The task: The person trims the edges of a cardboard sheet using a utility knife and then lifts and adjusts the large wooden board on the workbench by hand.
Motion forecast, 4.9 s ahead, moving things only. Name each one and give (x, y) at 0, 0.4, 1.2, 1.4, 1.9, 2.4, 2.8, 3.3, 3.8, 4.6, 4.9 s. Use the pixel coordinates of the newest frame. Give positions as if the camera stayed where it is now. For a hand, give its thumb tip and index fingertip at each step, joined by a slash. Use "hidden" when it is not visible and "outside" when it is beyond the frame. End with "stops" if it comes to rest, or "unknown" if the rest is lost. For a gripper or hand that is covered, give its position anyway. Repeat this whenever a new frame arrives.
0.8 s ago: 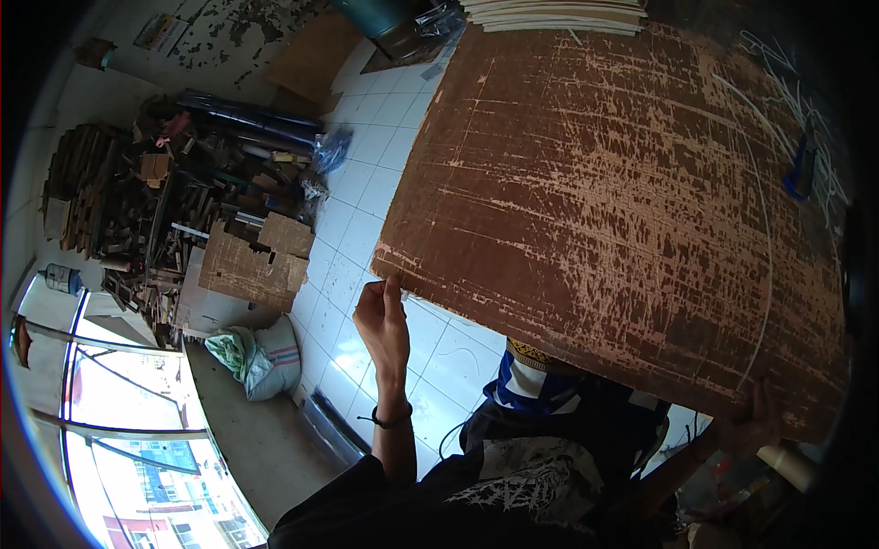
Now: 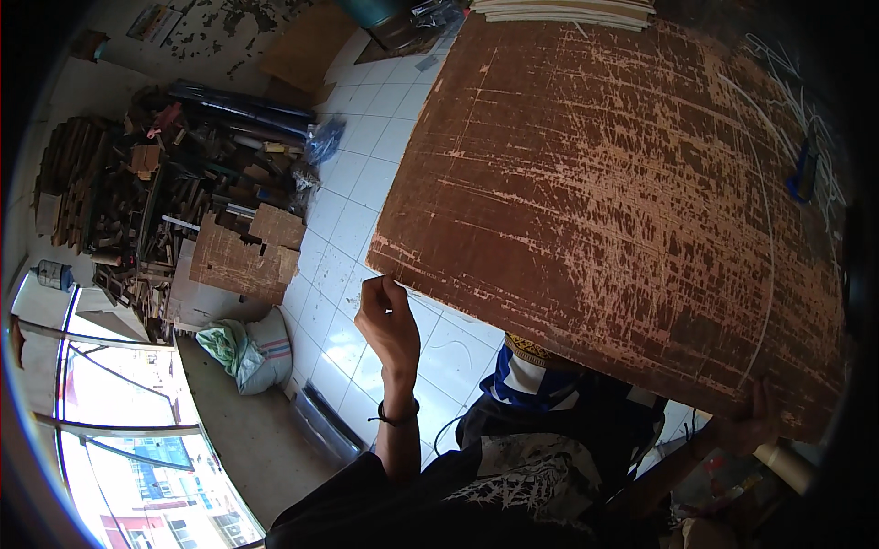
left hand: (387, 279)/(392, 287) (375, 284)/(390, 297) (383, 269)/(385, 286) (382, 270)/(382, 286) (363, 285)/(368, 293) (387, 271)/(385, 281) (384, 279)/(387, 289) (379, 265)/(375, 277) (379, 264)/(378, 280) (370, 260)/(393, 267) (370, 273)/(389, 253)
right hand: (757, 425)/(764, 381) (754, 424)/(763, 384) (756, 424)/(762, 381) (753, 420)/(758, 380) (753, 422)/(761, 381) (752, 420)/(758, 382) (752, 425)/(753, 384) (748, 427)/(753, 391) (751, 422)/(754, 386) (753, 418)/(756, 388) (757, 391)/(759, 387)

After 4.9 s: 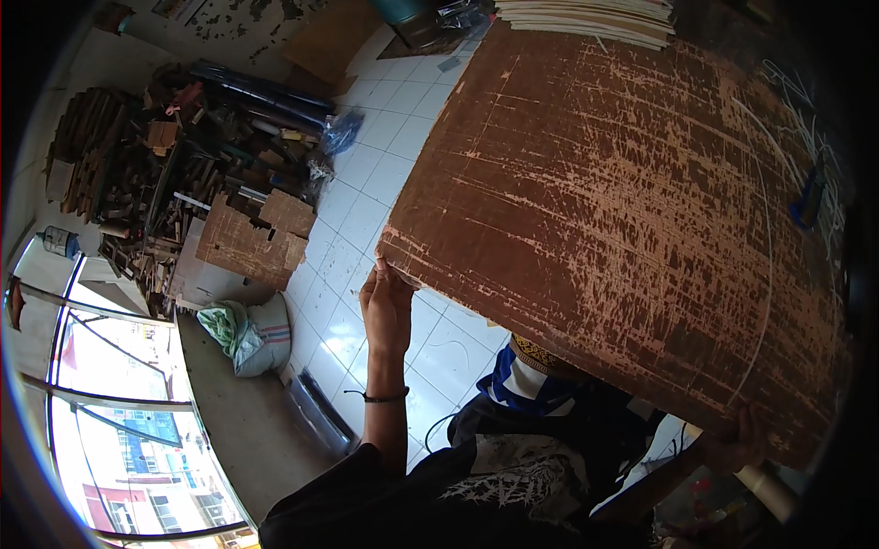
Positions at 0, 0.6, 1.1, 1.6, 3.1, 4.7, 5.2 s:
piece of clear tape: (402, 276) (430, 293) (457, 307) (482, 320) hidden (719, 461) (633, 410)
left hand: (378, 263)/(398, 246) (412, 270)/(425, 252) (514, 296)/(530, 288) (539, 309)/(552, 318) (679, 431)/(677, 438) (665, 471)/(657, 475) (633, 355)/(644, 373)
right hand: (746, 412)/(749, 408) (736, 423)/(751, 411) (744, 416)/(751, 409) (747, 419)/(758, 408) (624, 418)/(653, 405) (717, 477)/(725, 453) (627, 431)/(637, 420)

